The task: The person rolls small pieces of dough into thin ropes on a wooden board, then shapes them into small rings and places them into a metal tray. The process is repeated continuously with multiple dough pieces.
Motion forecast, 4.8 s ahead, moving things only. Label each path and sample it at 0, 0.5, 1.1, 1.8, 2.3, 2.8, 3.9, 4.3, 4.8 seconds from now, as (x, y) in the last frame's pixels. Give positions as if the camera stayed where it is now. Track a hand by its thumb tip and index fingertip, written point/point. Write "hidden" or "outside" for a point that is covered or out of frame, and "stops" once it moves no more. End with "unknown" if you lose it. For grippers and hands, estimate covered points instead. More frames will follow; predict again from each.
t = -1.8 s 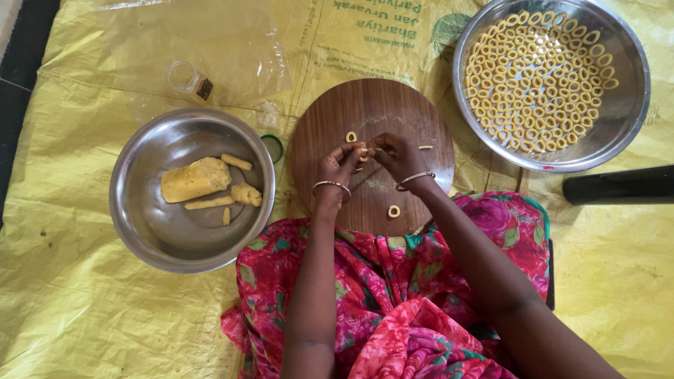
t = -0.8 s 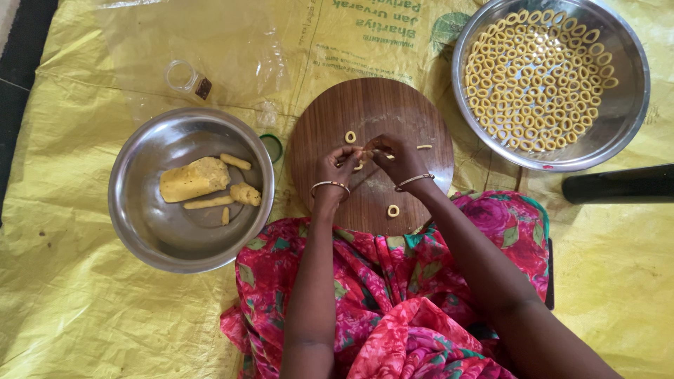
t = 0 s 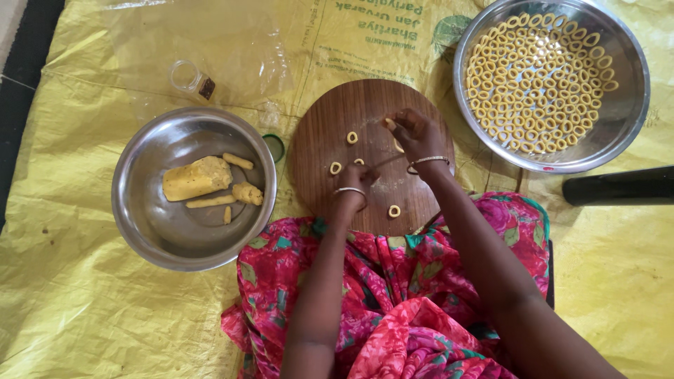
small yellow dough ring: (390, 123) (387, 173) stops
thin yellow dough piece: (398, 145) (362, 145) (362, 144) (367, 147) (370, 151) (358, 151) (364, 153) (367, 149) (371, 152)
left hand: (374, 175)/(372, 174) (351, 151)/(359, 153) (364, 156)/(357, 153) (367, 154)/(367, 148) (364, 155)/(362, 146) (352, 146)/(352, 143) (359, 150)/(355, 143) (364, 151)/(363, 144) (365, 152)/(357, 139)
right hand: (388, 124)/(388, 120) (371, 174)/(369, 159) (377, 162)/(378, 158) (383, 151)/(377, 142) (376, 159)/(372, 148) (380, 153)/(375, 142) (371, 155)/(372, 146) (375, 152)/(375, 141) (376, 150)/(375, 143)

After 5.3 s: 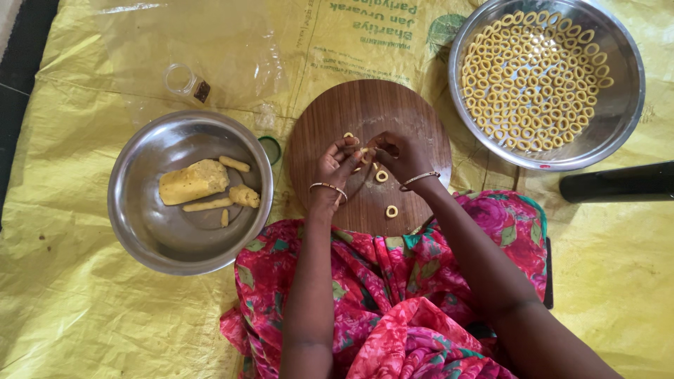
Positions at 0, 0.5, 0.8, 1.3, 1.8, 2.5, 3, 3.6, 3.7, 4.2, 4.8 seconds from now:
thin yellow dough piece: (366, 154) (384, 131) (386, 114) (364, 162) stops
thin yellow dough piece: hidden (373, 162) (372, 181) (349, 150) (360, 149) (359, 155) (357, 154) (352, 151) (355, 151) stops
left hand: (358, 152)/(356, 141) (359, 167)/(356, 163) (368, 180)/(369, 175) (343, 152)/(352, 152) (355, 149)/(358, 145) (359, 155)/(360, 149) (359, 154)/(355, 149) (347, 146)/(343, 141) (349, 148)/(347, 142) (351, 148)/(353, 143) (354, 150)/(355, 146)
right hand: (374, 153)/(374, 144) (385, 132)/(385, 121) (389, 116)/(390, 108) (368, 162)/(368, 150) (372, 159)/(373, 152) (371, 158)/(370, 148) (365, 158)/(361, 147) (365, 155)/(365, 145) (361, 156)/(364, 147) (367, 154)/(369, 149) (366, 153)/(367, 143)

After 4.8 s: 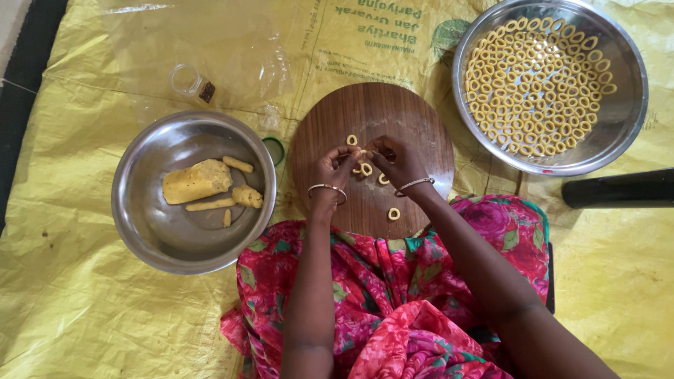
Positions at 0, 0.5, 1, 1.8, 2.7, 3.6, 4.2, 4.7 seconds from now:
thin yellow dough piece: (363, 153) (365, 156) (364, 146) (380, 139) stops
left hand: (358, 153)/(358, 149) (352, 151)/(352, 138) (354, 148)/(353, 137) (368, 158)/(375, 160) (353, 148)/(354, 147) (366, 157)/(362, 149) (362, 156)/(357, 145) (347, 149)/(345, 146)
right hand: (370, 156)/(371, 146) (372, 156)/(374, 144) (378, 152)/(376, 141) (383, 145)/(388, 135) (375, 154)/(373, 143) (376, 154)/(374, 144) (373, 160)/(371, 150) (409, 141)/(409, 137)

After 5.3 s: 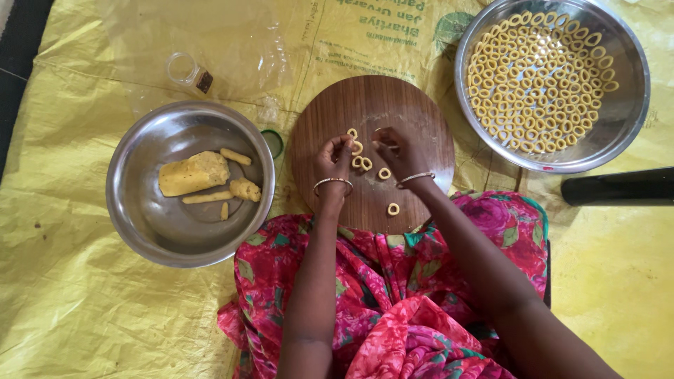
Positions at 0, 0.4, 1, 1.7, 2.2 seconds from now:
right hand: (376, 146)/(378, 136) (367, 147)/(369, 141) (370, 144)/(372, 137) (369, 143)/(372, 135) (383, 133)/(379, 125)

